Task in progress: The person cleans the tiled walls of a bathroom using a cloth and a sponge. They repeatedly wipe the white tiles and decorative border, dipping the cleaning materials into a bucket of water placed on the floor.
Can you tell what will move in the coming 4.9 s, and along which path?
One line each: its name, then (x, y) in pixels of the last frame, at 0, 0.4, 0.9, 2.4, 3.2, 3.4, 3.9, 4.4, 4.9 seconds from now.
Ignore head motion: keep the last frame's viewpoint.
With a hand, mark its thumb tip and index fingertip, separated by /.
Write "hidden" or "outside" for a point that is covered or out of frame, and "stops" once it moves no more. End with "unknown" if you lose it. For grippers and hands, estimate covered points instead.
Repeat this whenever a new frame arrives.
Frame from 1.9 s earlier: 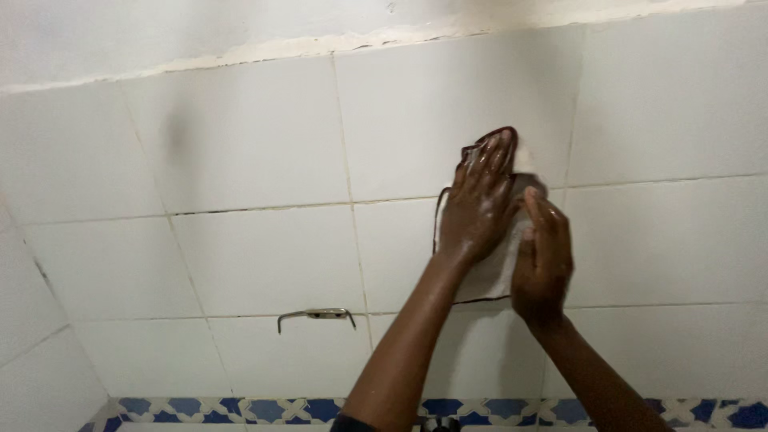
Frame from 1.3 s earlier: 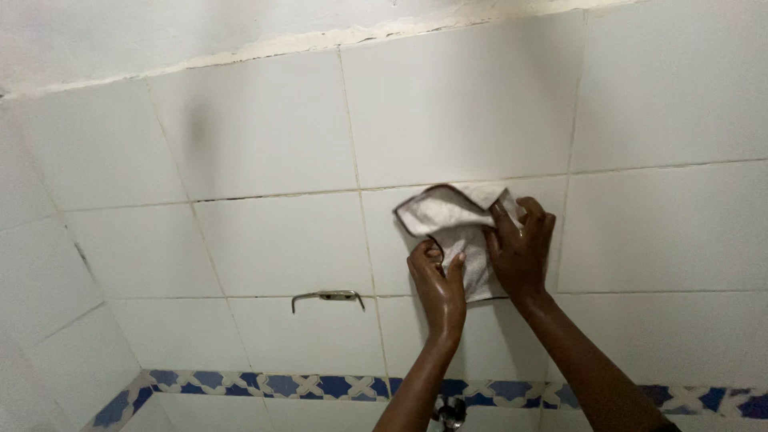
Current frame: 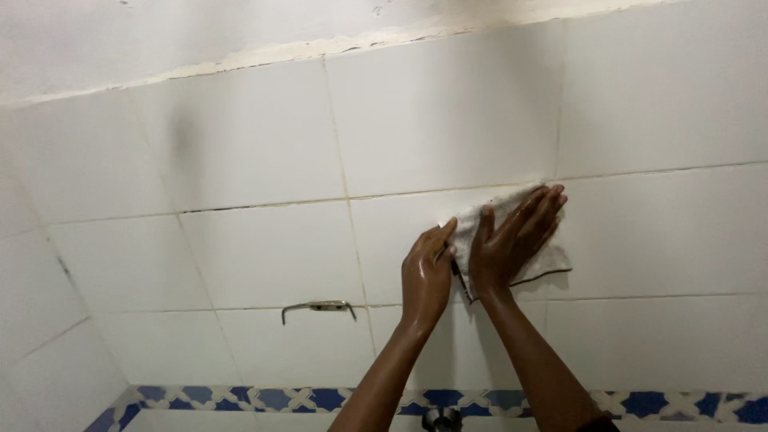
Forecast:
white cloth with brown trim: (506, 240) (460, 184) (266, 187) (284, 408) (379, 401) (424, 391) (668, 326) (543, 301) (618, 256)
left hand: (453, 241)/(457, 217) (352, 260)/(353, 239) (208, 310)/(194, 292) (144, 422)/(135, 416) (366, 383)/(354, 373) (401, 371)/(382, 362) (469, 348)/(442, 343) (494, 323)/(467, 314) (477, 324)/(451, 309)
right hand: (486, 202)/(546, 184) (431, 140)/(483, 115) (199, 187)/(252, 136) outside (383, 424)/(359, 406) (417, 416)/(393, 399) (625, 305)/(662, 288) (518, 341)/(508, 294) (578, 239)/(633, 218)

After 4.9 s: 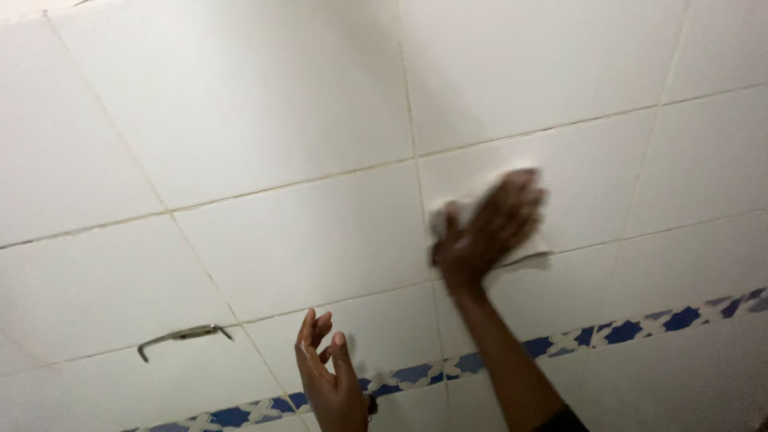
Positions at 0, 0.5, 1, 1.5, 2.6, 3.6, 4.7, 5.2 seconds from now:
white cloth with brown trim: (490, 226) (471, 77) (512, 169) (764, 90) outside (757, 227) (311, 334) outside
left hand: (336, 329)/(312, 310) (366, 328)/(341, 308) (411, 296)/(380, 277) (476, 316)/(448, 297) (524, 372)/(488, 353) (637, 203)/(614, 162) outside outside
right hand: (449, 208)/(506, 178) (409, 105)/(424, 29) (461, 167)/(504, 114) (713, 67)/outside outside (690, 249)/(711, 196) (284, 372)/(255, 321) outside/(218, 420)

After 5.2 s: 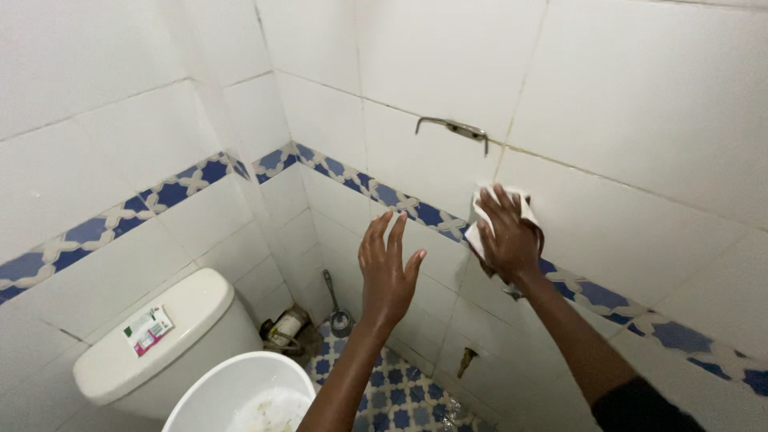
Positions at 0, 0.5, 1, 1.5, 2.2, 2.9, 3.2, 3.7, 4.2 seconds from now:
white cloth with brown trim: (502, 228) (393, 244) (301, 287) (255, 364) (256, 431) stops
left hand: (423, 250)/(403, 215) (360, 242)/(348, 238) (268, 280)/(262, 283) (221, 369)/(211, 372) (259, 374)/(234, 357) outside unknown
right hand: (479, 221)/(479, 196) (393, 227)/(367, 231) (325, 243)/(300, 261) (265, 340)/(265, 340) (301, 362)/(309, 360) outside unknown

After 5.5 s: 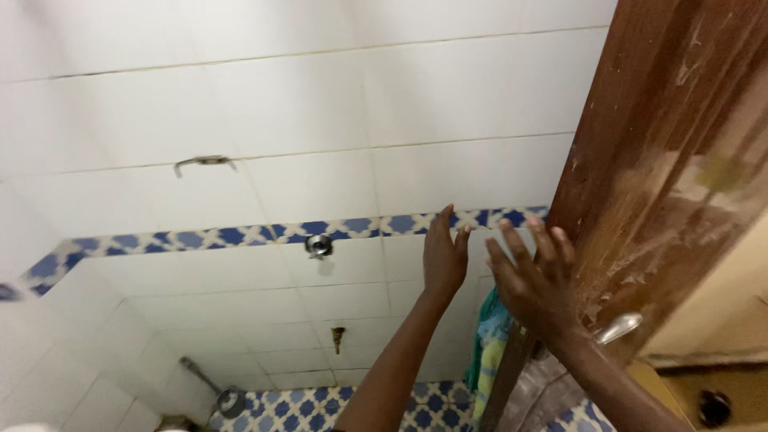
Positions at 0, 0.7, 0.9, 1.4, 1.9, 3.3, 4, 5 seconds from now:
brown wooden door: (654, 192) (538, 201) (536, 197) (500, 216) (480, 359) stops
left hand: (468, 225)/(449, 205) (384, 229)/(363, 211) (385, 224)/(362, 203) (357, 253)/(332, 231) (246, 349)/(216, 335) outside outside outside
right hand: (490, 262)/(494, 236) (461, 203)/(446, 177) (442, 202)/(455, 171) (428, 214)/(451, 178) (301, 351)/(296, 315) (172, 430)/(182, 422) outside outside

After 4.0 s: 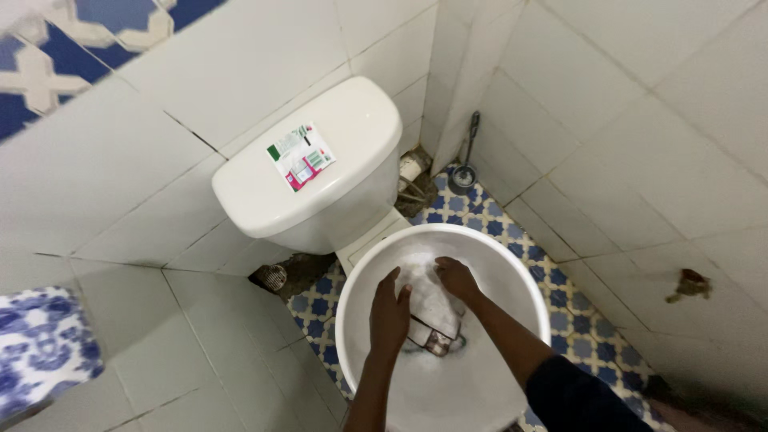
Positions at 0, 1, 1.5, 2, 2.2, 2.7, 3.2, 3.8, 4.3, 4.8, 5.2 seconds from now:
yellow cleaning cloth: hidden (465, 297) (625, 271) outside outside outside (712, 124) (743, 109) (640, 67) outside outside
left hand: (407, 284)/(396, 267) (469, 275)/(463, 262) (634, 310)/(627, 253) (726, 293)/(691, 247) (749, 238)/(716, 187) (670, 155)/(674, 110) (587, 158)/(592, 124) (573, 137)/(569, 103) (562, 135)/(555, 102) (547, 140)/(538, 106) (555, 146)/(548, 110)
right hand: (433, 266)/(435, 257) (489, 265)/(492, 247) (675, 286)/(597, 256) outside outside outside (670, 128)/(683, 91) (689, 125)/(688, 93) (603, 89)/(603, 46) (585, 10)/outside outside

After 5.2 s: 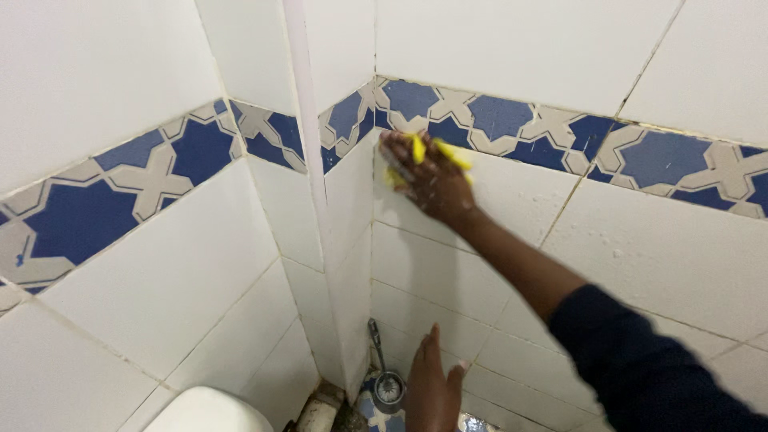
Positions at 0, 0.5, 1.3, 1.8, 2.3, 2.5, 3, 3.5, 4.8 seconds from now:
yellow cleaning cloth: (426, 157) (675, 242) (740, 282) outside outside outside outside outside (596, 279)
left hand: (461, 366)/(431, 326) (496, 381)/(466, 338) (593, 428)/(561, 379) (618, 427)/(583, 380) (641, 428)/(604, 373) (656, 424)/(618, 373) (667, 412)/(619, 361) (652, 406)/(602, 356) (595, 293)/(564, 281)
right hand: (401, 192)/(389, 153) (596, 262)/(606, 219) (681, 274)/(760, 267) (756, 286)/outside outside outside (709, 269)/(750, 243) (713, 239)/(758, 193) (613, 287)/(621, 267)

